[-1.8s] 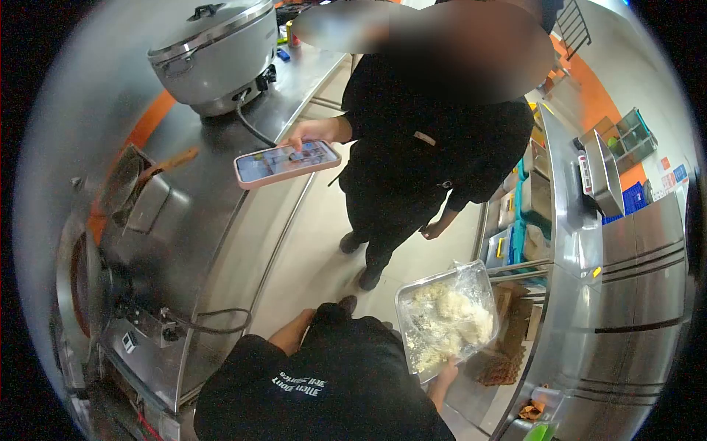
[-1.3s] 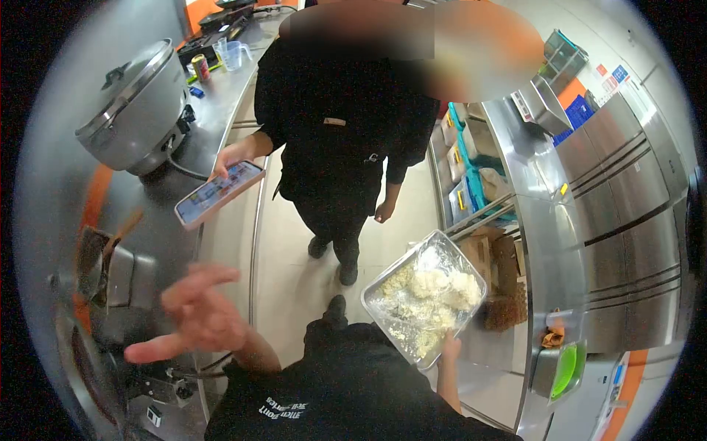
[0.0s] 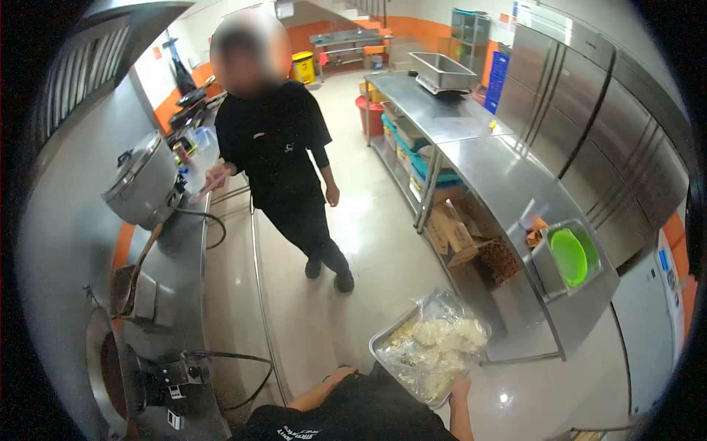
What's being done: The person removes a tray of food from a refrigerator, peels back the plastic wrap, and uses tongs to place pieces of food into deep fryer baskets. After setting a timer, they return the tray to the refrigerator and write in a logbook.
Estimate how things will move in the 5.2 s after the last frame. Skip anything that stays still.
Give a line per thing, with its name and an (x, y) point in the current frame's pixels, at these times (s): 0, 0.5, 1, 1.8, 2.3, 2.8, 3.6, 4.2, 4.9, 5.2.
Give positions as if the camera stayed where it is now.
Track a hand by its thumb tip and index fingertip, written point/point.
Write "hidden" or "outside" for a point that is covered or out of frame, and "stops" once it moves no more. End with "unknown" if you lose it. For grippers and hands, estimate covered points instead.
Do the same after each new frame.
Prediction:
metal tray of food covered in plastic wrap: (430, 349) (416, 385) (448, 409) (565, 400) (601, 344) (603, 311) (601, 264) (611, 260) (606, 255) (616, 251)
left hand: (356, 377)/(354, 376) (355, 411)/(350, 411) (425, 434)/(419, 433) (497, 402)/(492, 404) (558, 360)/(553, 360) unknown
right hand: (457, 369)/(457, 372) (444, 407)/(447, 406) (483, 430)/(482, 428) (581, 417)/(576, 418) (621, 342)/(617, 344) unknown

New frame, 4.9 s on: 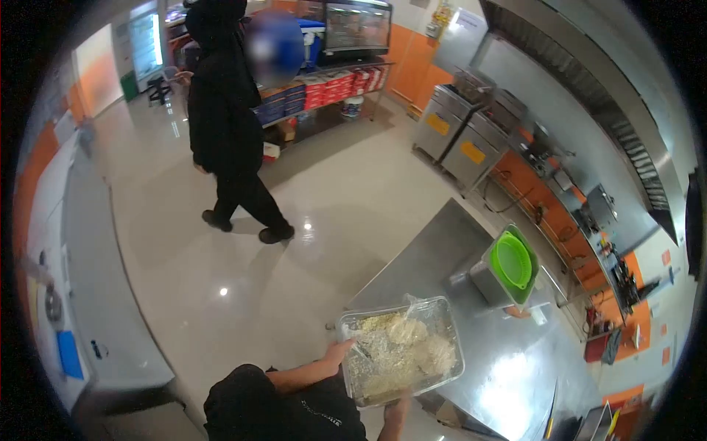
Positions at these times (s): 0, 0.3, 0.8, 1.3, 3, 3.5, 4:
metal tray of food covered in plastic wrap: (400, 351) (396, 354) (382, 365) (374, 395) outside hidden hidden
stainless steel refrigerator door: (477, 429) (477, 429) (477, 429) hidden hidden hidden (55, 191)
left hand: (354, 338)/(352, 340) (352, 352)/(351, 349) (333, 413)/(328, 404) outside outside outside outside
right hand: (410, 386)/(405, 379) (426, 375)/(414, 366) (424, 362)/(408, 362) (416, 381)/(402, 382) (303, 439)/(296, 438) outside (299, 286)/(298, 284)

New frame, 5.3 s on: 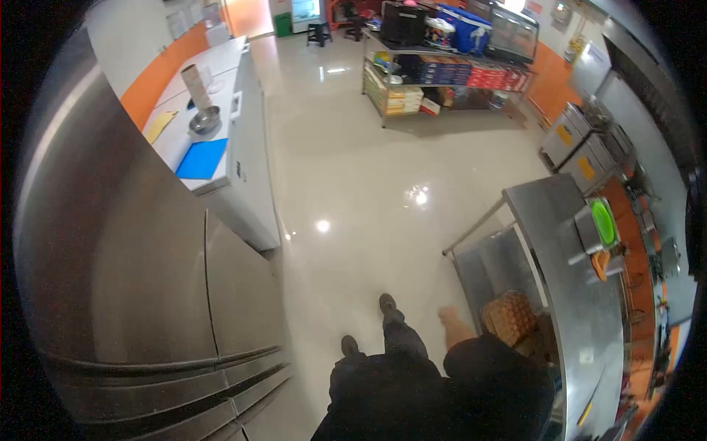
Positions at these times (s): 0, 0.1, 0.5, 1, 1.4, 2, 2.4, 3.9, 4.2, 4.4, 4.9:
left hand: (326, 389)/(329, 391) (321, 392)/(325, 395) (305, 364)/(303, 366) outside outside outside outside outside outside outside (407, 381)/(409, 384)
right hand: (435, 312)/(434, 314) (454, 344)/(458, 348) (407, 410)/(411, 409) outside outside outside outside outside (522, 424)/(519, 423) (513, 408)/(511, 407) (493, 329)/(492, 329)

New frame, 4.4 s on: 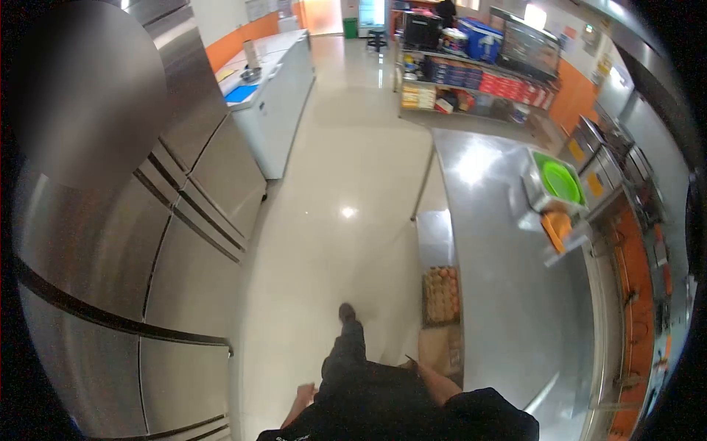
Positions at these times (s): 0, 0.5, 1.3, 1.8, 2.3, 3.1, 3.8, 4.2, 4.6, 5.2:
logbook with blue cover: (239, 93) (239, 93) (239, 93) (239, 93) (231, 102) (219, 102) (227, 105) (224, 102) (219, 97) (222, 103)
left hand: (311, 379)/(314, 382) (298, 257)/(300, 264) (288, 188)/(291, 192) (240, 97)/(240, 99) (217, 90)/(211, 100) (199, 95)/(203, 97) (210, 96)/(213, 100) (205, 83)/(201, 88) (203, 82)/(202, 86) (215, 108)/(207, 114)
right hand: (402, 363)/(402, 365) (393, 243)/(397, 248) (343, 128)/(345, 132) (268, 81)/(267, 85) (229, 77)/(232, 78) (230, 83)/(223, 82) (226, 85)/(223, 87) (223, 86)/(224, 89) (221, 76)/(221, 82) (222, 80)/(222, 77)

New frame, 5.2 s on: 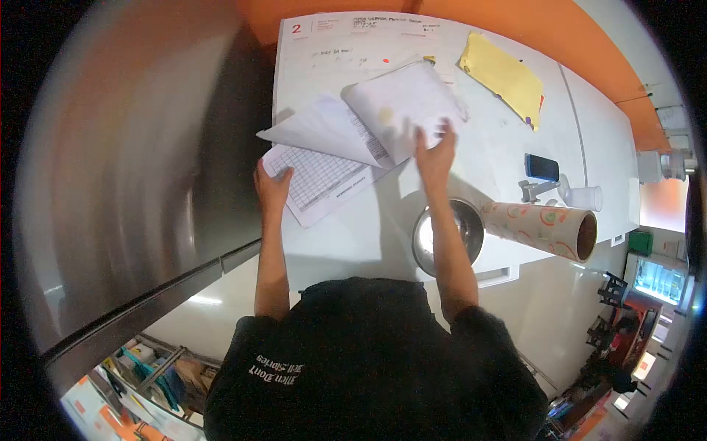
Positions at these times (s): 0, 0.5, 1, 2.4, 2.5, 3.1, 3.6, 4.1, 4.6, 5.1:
logbook with blue cover: (365, 143) (363, 143) (376, 172) (374, 172) (373, 172) (365, 176) (372, 168) (373, 171) (368, 175) (369, 175)
left hand: (289, 170)/(262, 158) (289, 200)/(289, 195) (321, 249)/(319, 247) (318, 246)/(319, 252) (317, 249)/(318, 255) (307, 240)/(306, 237) (329, 184)/(322, 198) (324, 186)/(317, 201) (325, 174)/(317, 167) (344, 143)/(332, 131)
right hand: (416, 135)/(443, 124) (353, 189)/(349, 176) (392, 193)/(408, 171) (343, 271)/(343, 250) (350, 259)/(353, 238) (423, 143)/(427, 141) (397, 167)/(410, 137) (366, 232)/(369, 222) (401, 162)/(415, 151) (424, 142)/(437, 135)

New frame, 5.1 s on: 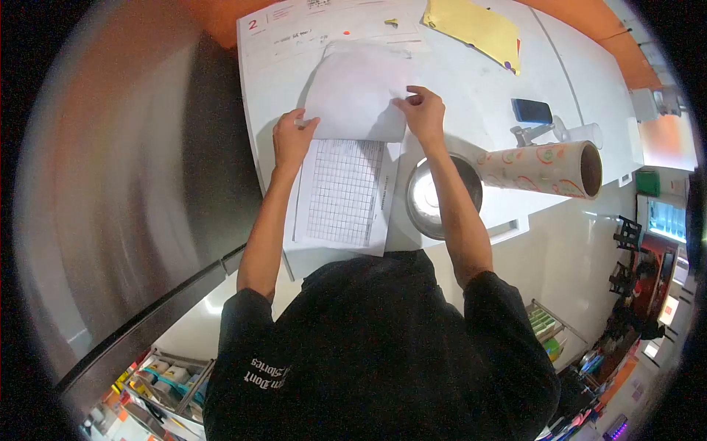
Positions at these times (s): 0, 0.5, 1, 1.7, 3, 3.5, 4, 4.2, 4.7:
logbook with blue cover: (352, 149) (354, 146) (354, 151) (364, 147) (371, 163) (389, 174) (358, 179) (363, 175) (363, 146)
left hand: (316, 120)/(301, 111) (328, 107)/(312, 93) (360, 116)/(374, 101) (345, 156)/(349, 134) (262, 87)/(267, 85) (309, 104)/(309, 97) (261, 152)/(256, 130) (276, 169)/(269, 164) (289, 232)/(290, 225)
right hand: (397, 101)/(409, 93) (399, 105)/(403, 101) (380, 130)/(382, 127) (374, 161)/(377, 158) (421, 90)/(427, 89) (404, 106)/(417, 107) (394, 130)/(417, 126) (394, 126)/(407, 121) (415, 60)/(417, 63)

